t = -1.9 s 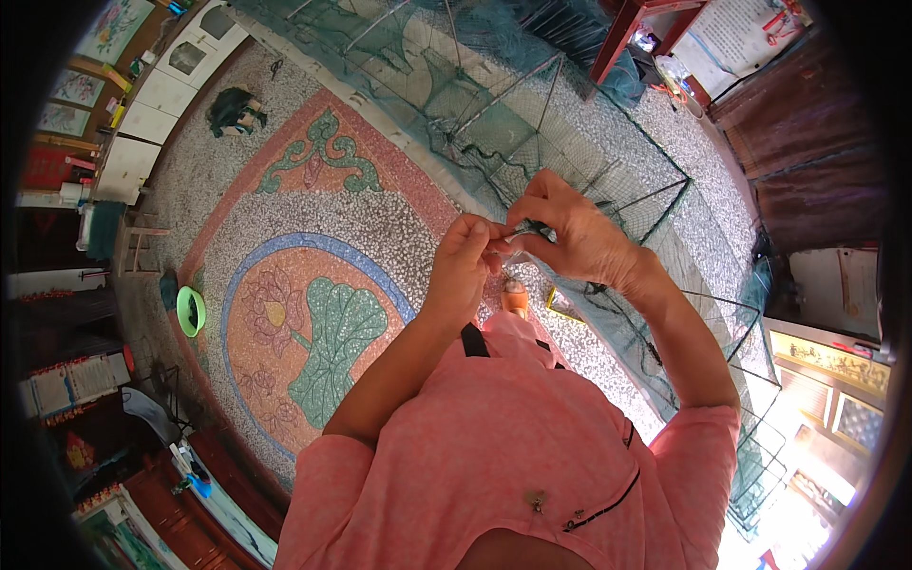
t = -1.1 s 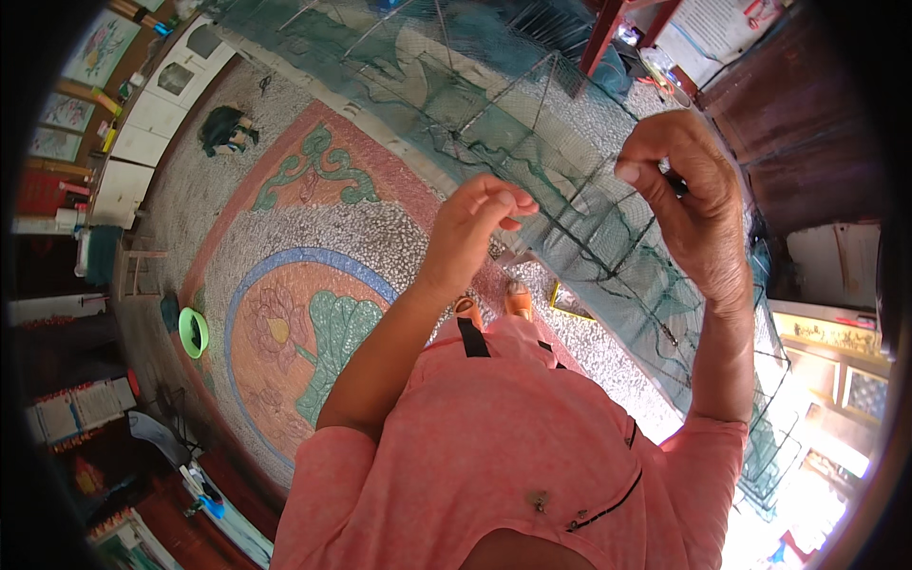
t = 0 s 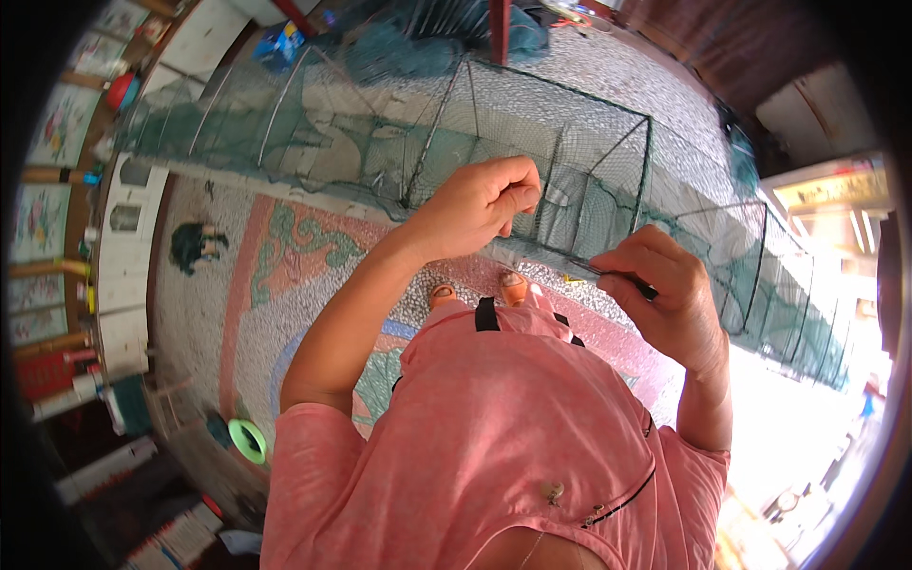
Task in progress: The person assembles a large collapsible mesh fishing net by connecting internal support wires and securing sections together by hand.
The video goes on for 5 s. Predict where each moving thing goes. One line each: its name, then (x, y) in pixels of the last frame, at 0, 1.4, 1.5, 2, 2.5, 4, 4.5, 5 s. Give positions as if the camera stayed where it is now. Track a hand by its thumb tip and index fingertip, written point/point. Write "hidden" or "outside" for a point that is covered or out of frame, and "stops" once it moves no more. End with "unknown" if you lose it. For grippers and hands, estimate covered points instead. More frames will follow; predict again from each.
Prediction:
dark netting needle with twine: (640, 285) (520, 203) (525, 201) (524, 229) (505, 276) (623, 332) (625, 334) (630, 336)
left hand: (535, 196)/(530, 204) (512, 177)/(508, 188) (511, 160)/(510, 174) (487, 225)/(497, 224) (515, 276)/(540, 241) (517, 484)/(545, 495) (493, 527)/(509, 541) (512, 519)/(525, 544)
right hand: (612, 280)/(606, 266) (519, 217)/(518, 210) (513, 212)/(520, 203) (494, 257)/(526, 247) (499, 306)/(529, 286) (590, 313)/(582, 317) (596, 320)/(589, 325) (600, 319)/(594, 324)

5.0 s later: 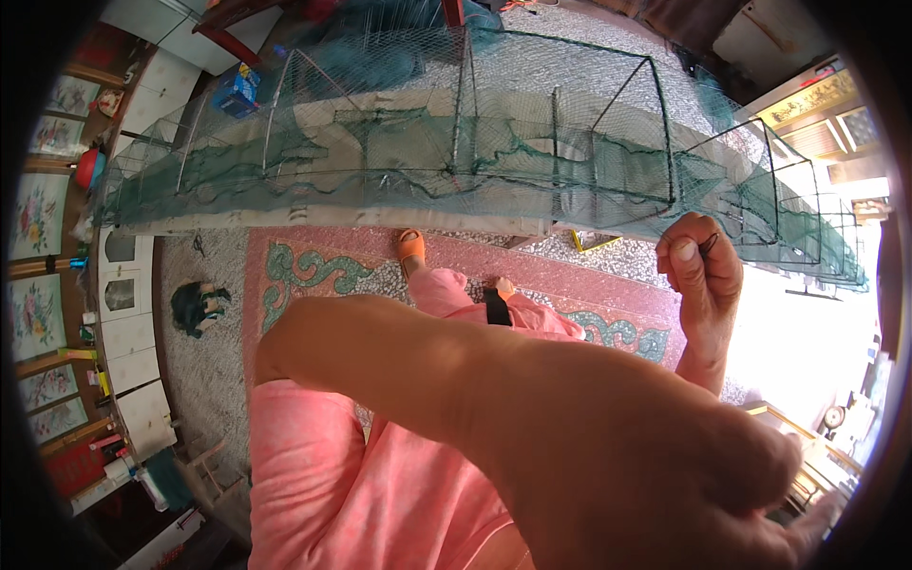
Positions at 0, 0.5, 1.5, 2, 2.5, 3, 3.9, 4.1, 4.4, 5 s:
dark netting needle with twine: (707, 245) (724, 196) (708, 149) (686, 99) (690, 107) (686, 129) (790, 125) (791, 57) outside outside
left hand: (664, 464)/(689, 481) (418, 255)/(416, 244) (407, 242)/(400, 243) (558, 160)/(565, 153) (566, 154)/(569, 148) (571, 161)/(573, 156) (562, 182)/(570, 179) (568, 183)/(572, 177) (569, 183)/(569, 178) (576, 176)/(570, 175)
right hand: (678, 236)/(668, 247) (697, 195)/(695, 206) (677, 135)/(681, 136) (656, 86)/(662, 89) (661, 92)/(666, 96) (652, 115)/(665, 118) unknown

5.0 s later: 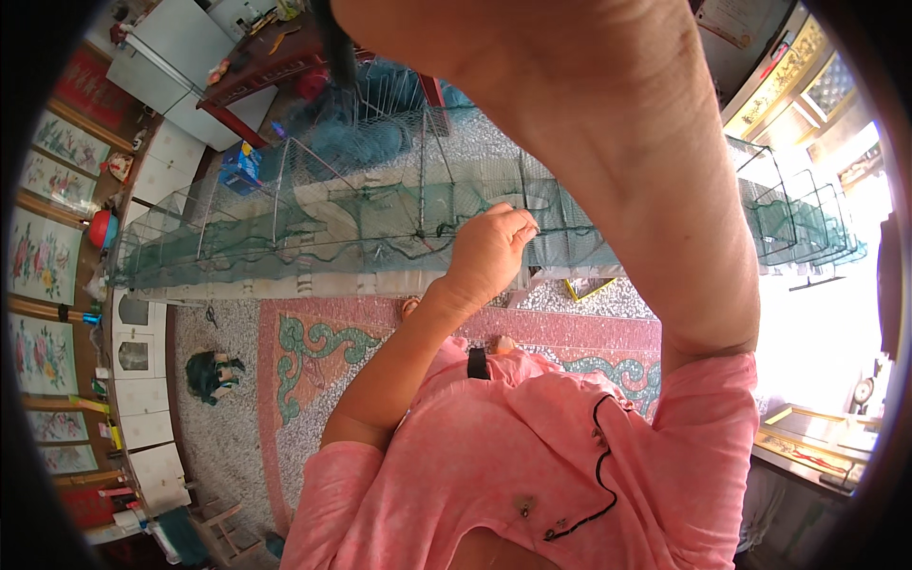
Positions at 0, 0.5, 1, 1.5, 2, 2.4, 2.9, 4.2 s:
dark netting needle with twine: (336, 46) (481, 180) (556, 269) (554, 256) (533, 232) (592, 193) hidden (549, 22)
left hand: (534, 229)/(530, 229) (541, 225)/(537, 225) (528, 223)/(523, 226) (526, 222)/(520, 228) (522, 225)/(518, 233) (530, 237)/(529, 230) (526, 237)/(533, 229) (486, 272)/(493, 270)
right hand: outside outside (554, 274)/(566, 272) (543, 254)/(556, 251) (541, 241)/(544, 237) (608, 154)/(608, 147) (398, 469)/(385, 456) outside

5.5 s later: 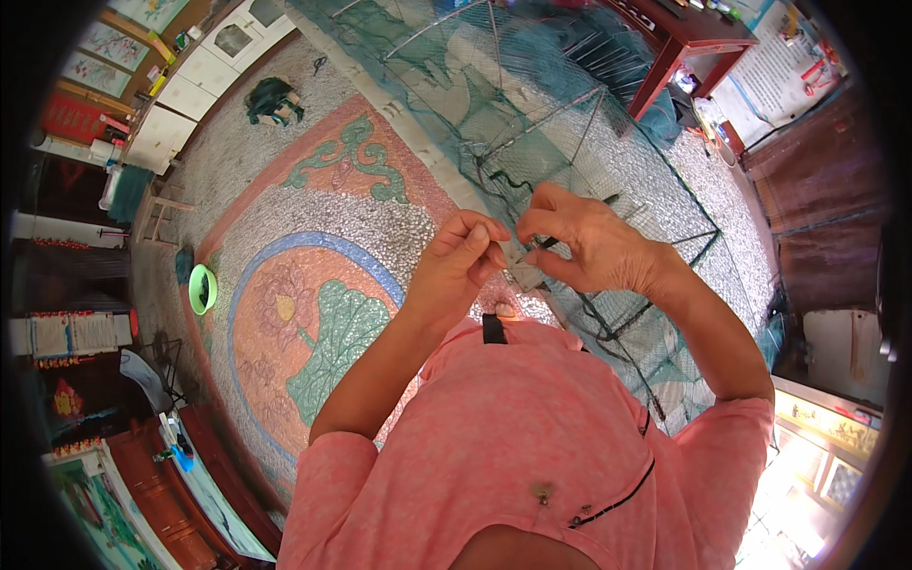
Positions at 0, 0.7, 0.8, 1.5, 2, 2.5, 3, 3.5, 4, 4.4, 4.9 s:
dark netting needle with twine: (570, 228) (567, 234) (564, 233) (672, 216) (680, 282) (838, 255) (717, 148) (623, 209) (589, 217) (578, 236) (686, 174)
left hand: (479, 226)/(487, 232) (514, 233)/(520, 243) (518, 234)/(524, 245) (547, 242)/(555, 237) (546, 236)/(556, 236) (551, 243)/(558, 224) (520, 232)/(528, 228) (500, 235)/(510, 243) (506, 241)/(512, 246) (523, 245)/(525, 248) (550, 238)/(553, 233)
right hand: (544, 255)/(535, 242) (521, 262)/(525, 220) (524, 253)/(533, 195) (702, 218)/(685, 174) (796, 246)/(753, 214) (860, 240)/(875, 203) (696, 180)/(690, 167) (587, 233)/(582, 226) (557, 243)/(548, 226) (522, 273)/(522, 259) (663, 191)/(637, 165)

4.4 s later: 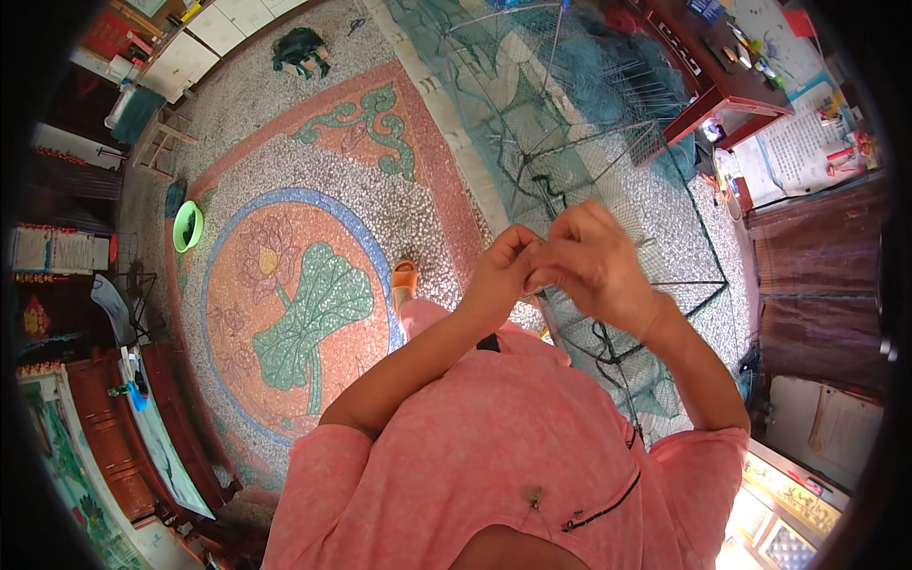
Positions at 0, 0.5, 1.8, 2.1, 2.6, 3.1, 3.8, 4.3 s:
dark netting needle with twine: (587, 254) (709, 221) (617, 235) (584, 251) (592, 236) (754, 294) (712, 345) (712, 345)
left hand: (540, 251)/(541, 254) (571, 251)/(576, 247) (536, 245)/(542, 250) (540, 242)/(542, 246) (566, 252)/(574, 233) (567, 245)/(588, 224) (330, 319)/(325, 320) (297, 324)/(302, 321)
right hand: (541, 280)/(545, 267) (724, 243)/(700, 211) (594, 252)/(595, 245) (564, 262)/(561, 248) (594, 229)/(598, 211) (821, 286)/(812, 261) (517, 408)/(527, 401) (431, 399)/(433, 399)

